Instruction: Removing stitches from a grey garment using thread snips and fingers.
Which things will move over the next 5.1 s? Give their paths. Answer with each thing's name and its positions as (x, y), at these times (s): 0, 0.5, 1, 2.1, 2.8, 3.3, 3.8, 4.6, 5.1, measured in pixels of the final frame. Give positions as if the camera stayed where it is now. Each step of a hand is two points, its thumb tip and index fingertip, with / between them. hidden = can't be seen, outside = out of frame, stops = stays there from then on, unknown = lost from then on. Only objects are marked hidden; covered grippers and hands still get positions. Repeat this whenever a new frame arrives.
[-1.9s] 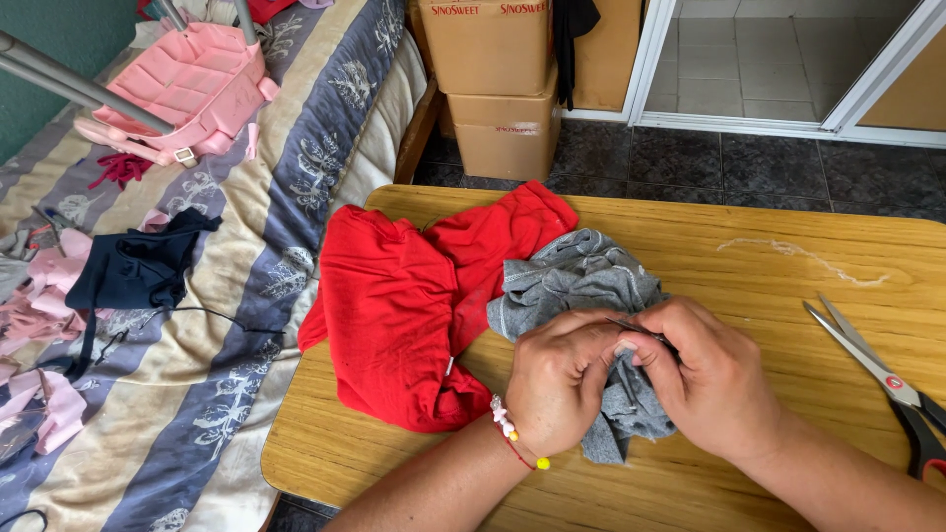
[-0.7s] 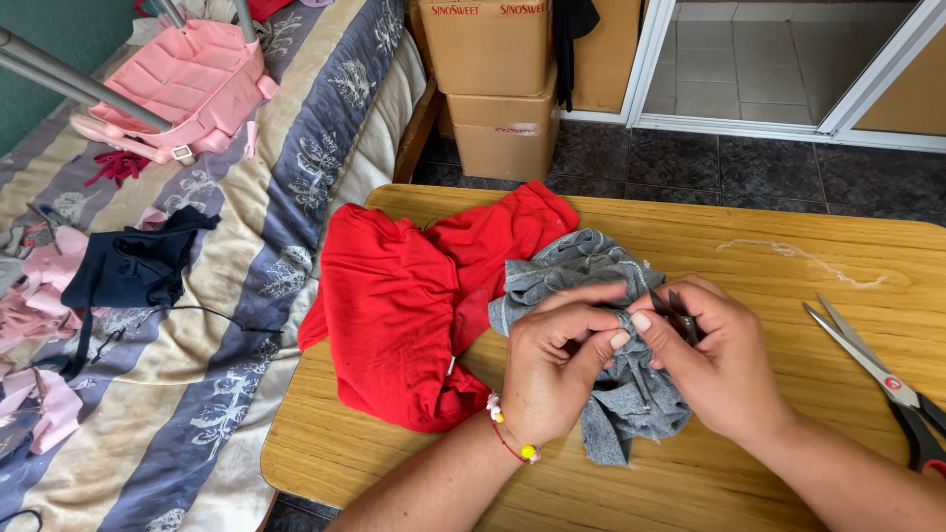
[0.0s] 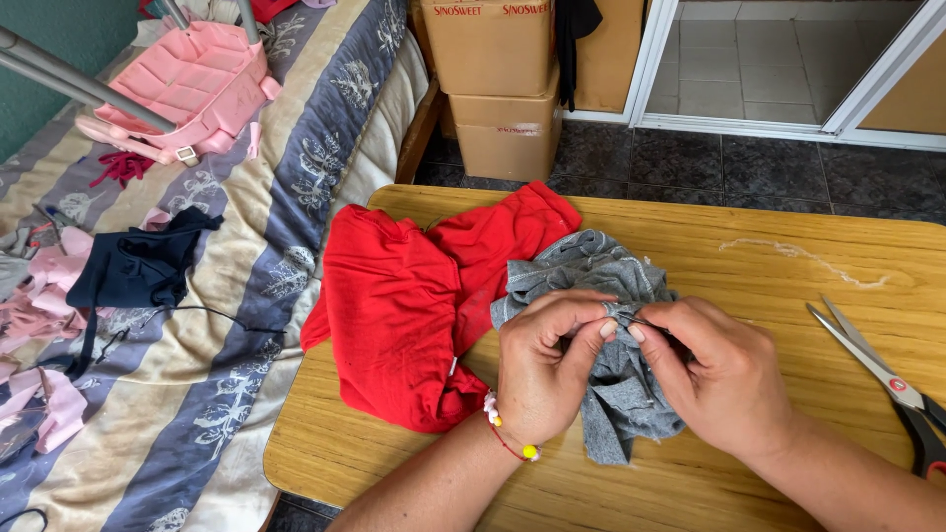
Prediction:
black thread snips: (662, 334) (664, 338) (663, 336) (681, 333) (669, 339) (668, 337) (669, 336) (687, 319) (713, 297)
right hand: (639, 329)/(641, 322) (640, 332)/(641, 322) (637, 332)/(640, 322) (640, 322)/(636, 321) (647, 334)/(650, 317) (644, 329)/(646, 317) (643, 330)/(646, 320) (639, 323)/(630, 306) (673, 289)/(668, 296)

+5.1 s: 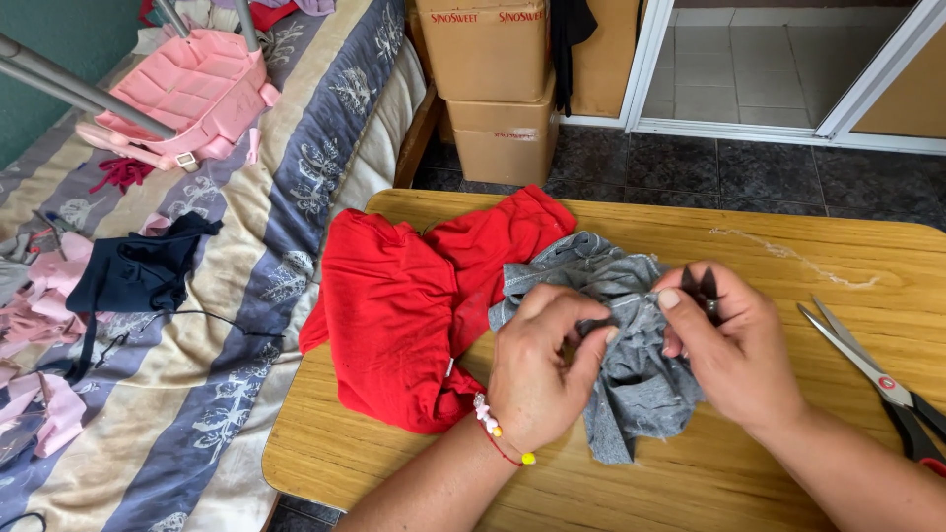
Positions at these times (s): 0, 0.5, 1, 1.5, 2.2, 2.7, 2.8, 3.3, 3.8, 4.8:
grey garment: (618, 349) (640, 341) (658, 332) (563, 388) (579, 398) (591, 403) stops
black thread snips: (704, 299) (771, 257) (844, 233) (660, 316) (684, 326) (689, 328) (695, 317) (700, 299) (673, 323) (666, 320)
left hand: (609, 329)/(606, 315) (602, 353)/(592, 340) (595, 328)/(590, 312) (533, 267)/(527, 225) (624, 321)/(626, 305) (630, 324)/(633, 312) (633, 324)/(635, 313) (631, 315)/(631, 308) stops
right hand: (664, 291)/(660, 298) (728, 257)/(724, 253) (797, 218)/(799, 224) (628, 330)/(624, 321) (644, 318)/(643, 312) (653, 313)/(652, 309) (657, 309)/(654, 308) (678, 296)/(681, 270) (647, 318)/(652, 308) (649, 320)/(648, 310)

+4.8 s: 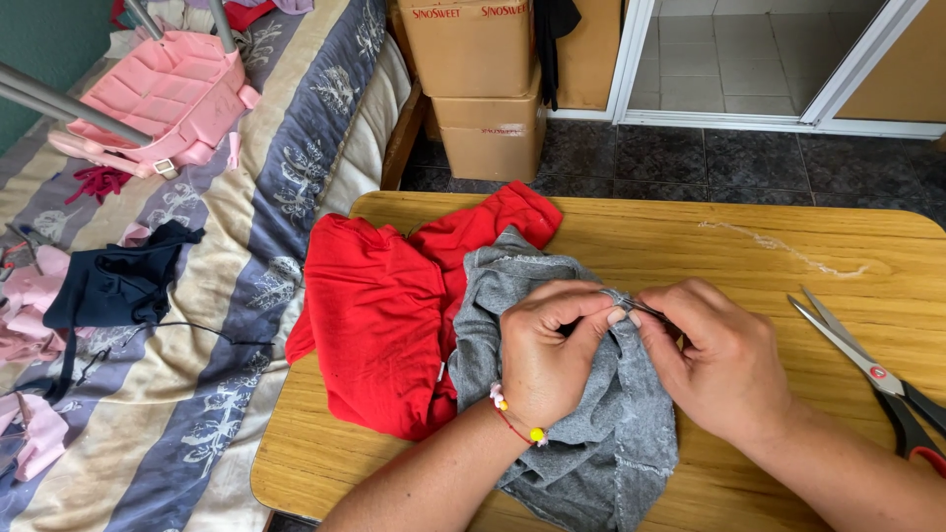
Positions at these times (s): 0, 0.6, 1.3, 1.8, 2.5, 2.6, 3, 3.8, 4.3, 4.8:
black thread snips: (656, 315) (656, 319) (694, 299) (685, 305) (660, 315) (661, 315) (660, 314) (657, 316) (654, 319) (648, 316)
left hand: (617, 309)/(615, 300) (616, 315)/(625, 317) (622, 316)/(631, 310) (626, 313)/(626, 309) (609, 302)/(609, 302) (611, 302)/(610, 303) (616, 304)/(616, 305) (620, 311)/(618, 320) (623, 316)/(617, 325) (625, 313)/(616, 329)
right hand: (639, 315)/(638, 305) (637, 319)/(643, 310) (653, 298)/(650, 300) (643, 302)/(642, 303) (640, 316)/(646, 303) (640, 315)/(646, 302) (640, 316)/(645, 304) stops

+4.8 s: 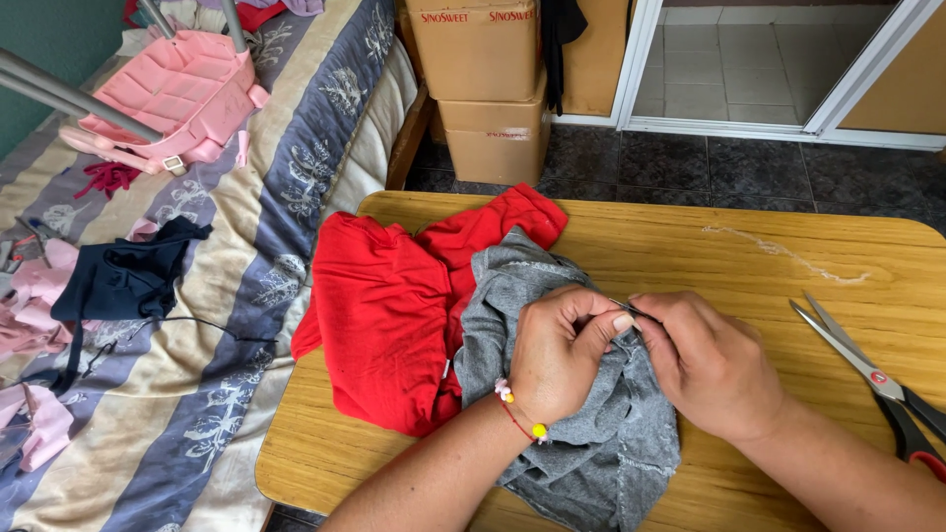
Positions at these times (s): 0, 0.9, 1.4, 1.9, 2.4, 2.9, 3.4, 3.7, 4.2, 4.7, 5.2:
black thread snips: (650, 318) (682, 309) (674, 326) (682, 295) (666, 319) (662, 319) (649, 311) (639, 307) (675, 313) (671, 323) (679, 305)
left hand: (628, 314)/(619, 330) (631, 316)/(636, 310) (624, 312)/(620, 316) (623, 309)/(620, 313) (614, 304)/(611, 306) (618, 305)/(613, 308) (622, 310)/(617, 312) (624, 311)/(618, 314) (620, 312)/(628, 308) (620, 312)/(619, 307) (615, 305)/(616, 307)
right hand: (641, 324)/(642, 302) (639, 314)/(636, 304) (645, 317)/(639, 309) (647, 303)/(657, 264) (643, 317)/(648, 299) (641, 318)/(644, 300) (639, 317)/(640, 298) (642, 317)/(634, 274) (637, 315)/(628, 292) (640, 316)/(635, 306) (656, 306)/(654, 268)

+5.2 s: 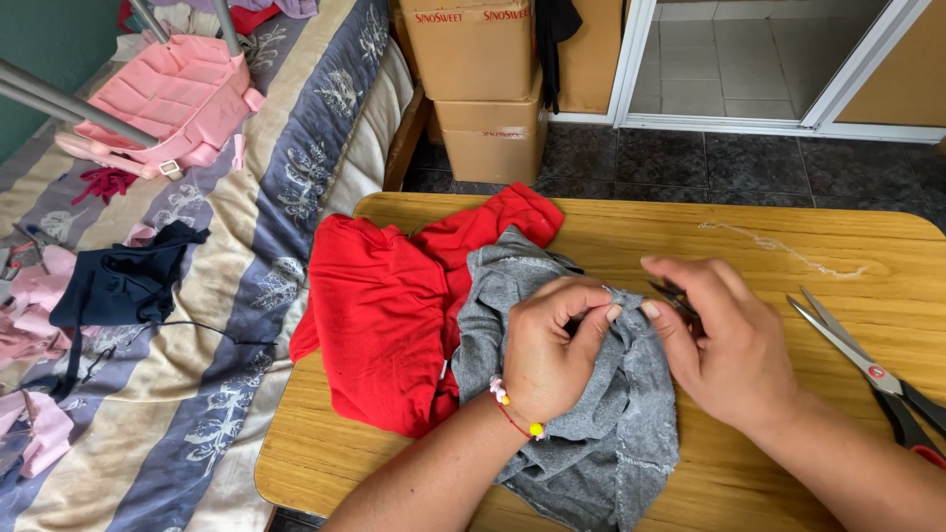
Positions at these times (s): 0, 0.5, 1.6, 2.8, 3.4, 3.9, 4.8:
black thread snips: (677, 303) (657, 313) (634, 306) (666, 326) (687, 291) (637, 302) (634, 303)
right hand: (654, 304)/(651, 266) (641, 315)/(643, 298) (637, 311)/(633, 266) (648, 319)/(645, 313) (651, 301)/(669, 245) (640, 307)/(634, 272) (640, 309)/(634, 270)

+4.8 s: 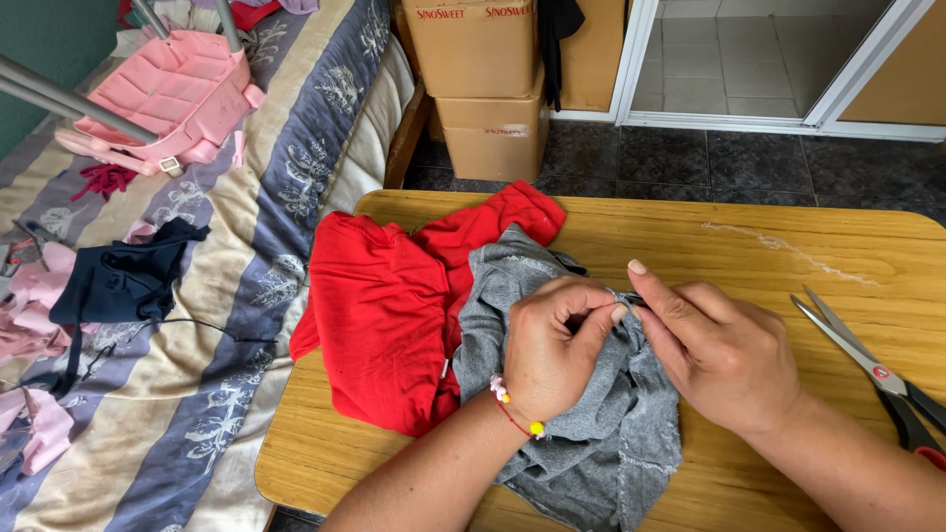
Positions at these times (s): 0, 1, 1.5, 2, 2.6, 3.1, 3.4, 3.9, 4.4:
black thread snips: (637, 301) (629, 305) (687, 310) (680, 317) (675, 303) (651, 304) (644, 299) stops
right hand: (643, 308)/(638, 268) (649, 311)/(627, 277) (645, 310)/(639, 307) (650, 314)/(643, 302) (659, 305)/(664, 270) (651, 304)/(646, 271) stops

